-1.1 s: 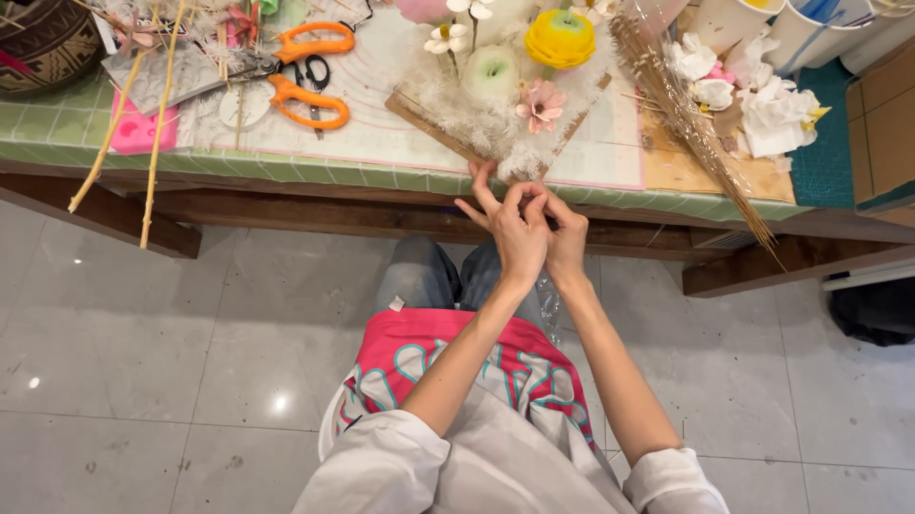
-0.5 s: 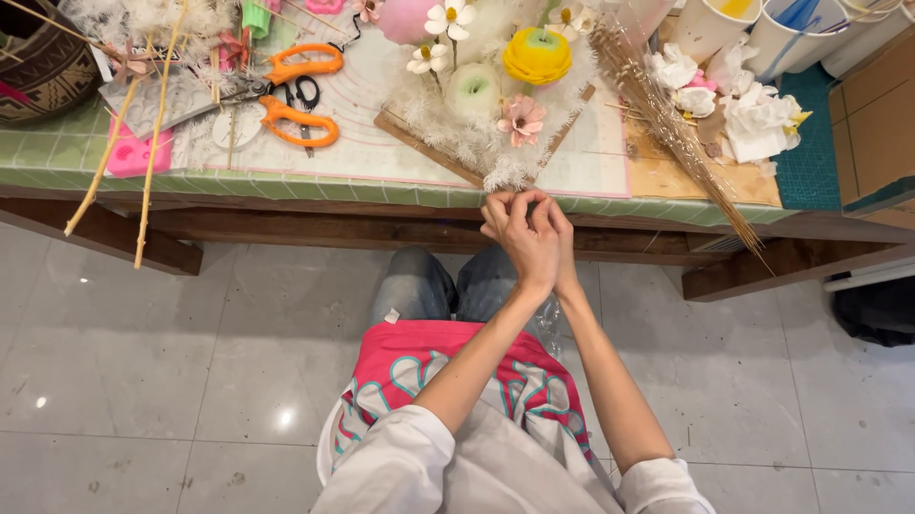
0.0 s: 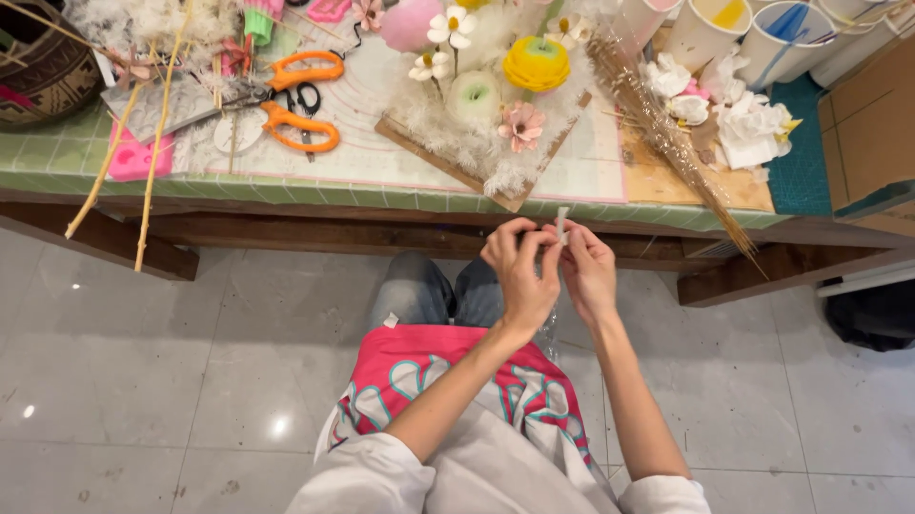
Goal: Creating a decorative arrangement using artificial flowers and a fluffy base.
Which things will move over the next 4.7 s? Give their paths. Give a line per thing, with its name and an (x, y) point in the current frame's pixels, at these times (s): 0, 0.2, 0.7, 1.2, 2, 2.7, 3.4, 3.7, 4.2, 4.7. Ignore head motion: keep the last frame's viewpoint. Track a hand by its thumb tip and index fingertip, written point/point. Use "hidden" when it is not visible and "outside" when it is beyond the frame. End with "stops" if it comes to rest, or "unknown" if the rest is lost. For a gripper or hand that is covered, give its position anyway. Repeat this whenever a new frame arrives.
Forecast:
wooden board with white fluff and artificial flowers: (483, 111) (483, 111) (484, 117) (459, 142) (457, 109) (434, 110) stops
small tuft of white fluff: (562, 224) (567, 214) (580, 190) (589, 163) (540, 183) (547, 182) hidden hidden hidden hidden
small dusty-pink artificial flower: (522, 127) (522, 127) (523, 129) (410, 164) (383, 84) (377, 85) (371, 86) (359, 90) (369, 94) (376, 94)
left hand: (557, 240)/(550, 238) (562, 250)/(558, 239) (514, 205)/(527, 211) (382, 235)/(383, 227) (379, 164)/(351, 111) (404, 60)/(413, 29) (346, 72)/(342, 55) (375, 109)/(353, 68) (372, 111)/(359, 67) (377, 110)/(373, 74)
right hand: (574, 227)/(559, 213) (573, 233)/(561, 223) (591, 175)/(580, 173) (597, 153)/(588, 137) (546, 175)/(543, 154) (552, 171)/(540, 161) (445, 112)/(443, 75) (396, 91)/(392, 36) (408, 78)/(401, 32) (406, 82)/(401, 37)

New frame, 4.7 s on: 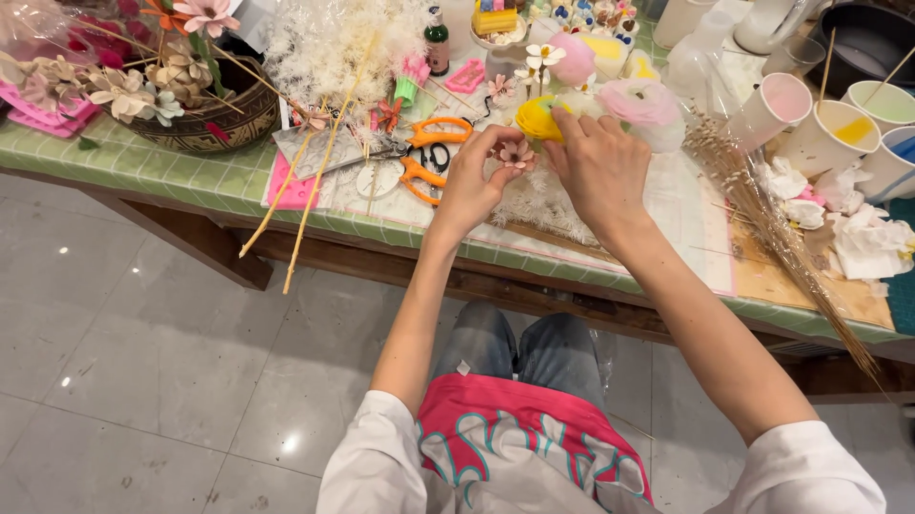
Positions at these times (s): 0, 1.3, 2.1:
left hand: (512, 169)/(519, 138) (475, 172)/(468, 154) (505, 180)/(504, 173)
right hand: (548, 149)/(556, 111) (597, 199)/(602, 189) (535, 224)/(542, 191)

